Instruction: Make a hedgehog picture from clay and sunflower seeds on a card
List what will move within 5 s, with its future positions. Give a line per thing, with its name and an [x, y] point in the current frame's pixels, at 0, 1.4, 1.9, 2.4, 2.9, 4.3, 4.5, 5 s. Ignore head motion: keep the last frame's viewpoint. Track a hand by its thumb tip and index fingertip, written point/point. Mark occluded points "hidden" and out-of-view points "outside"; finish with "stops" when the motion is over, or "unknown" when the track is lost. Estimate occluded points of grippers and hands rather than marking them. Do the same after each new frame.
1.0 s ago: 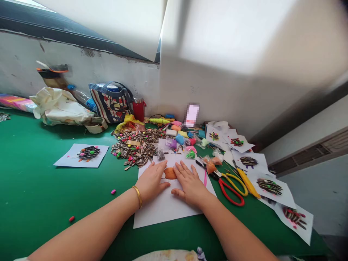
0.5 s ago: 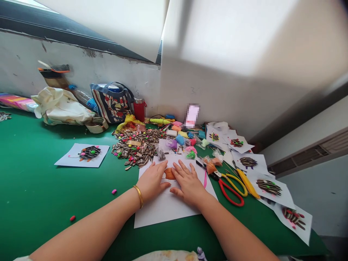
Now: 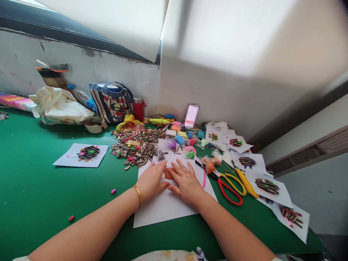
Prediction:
left hand: [166, 182]/[168, 163] [167, 182]/[168, 163] [168, 182]/[169, 163] [168, 183]/[171, 170] [168, 184]/[171, 170] [168, 185]/[170, 167] stops
right hand: [168, 187]/[168, 170] [169, 186]/[165, 176] [169, 184]/[168, 168] [172, 178]/[171, 167] [181, 178]/[174, 173] [175, 175]/[178, 158] [172, 174]/[175, 158] [169, 173]/[173, 157]

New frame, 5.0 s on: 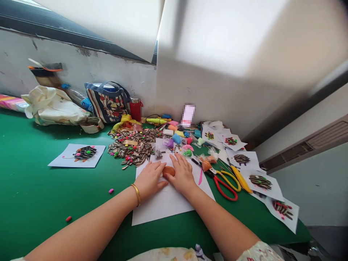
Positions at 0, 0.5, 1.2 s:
left hand: [166, 182]/[167, 165] [166, 183]/[168, 170] [161, 169]/[164, 166]
right hand: [167, 172]/[171, 156] [170, 173]/[165, 168] [177, 169]/[173, 164]

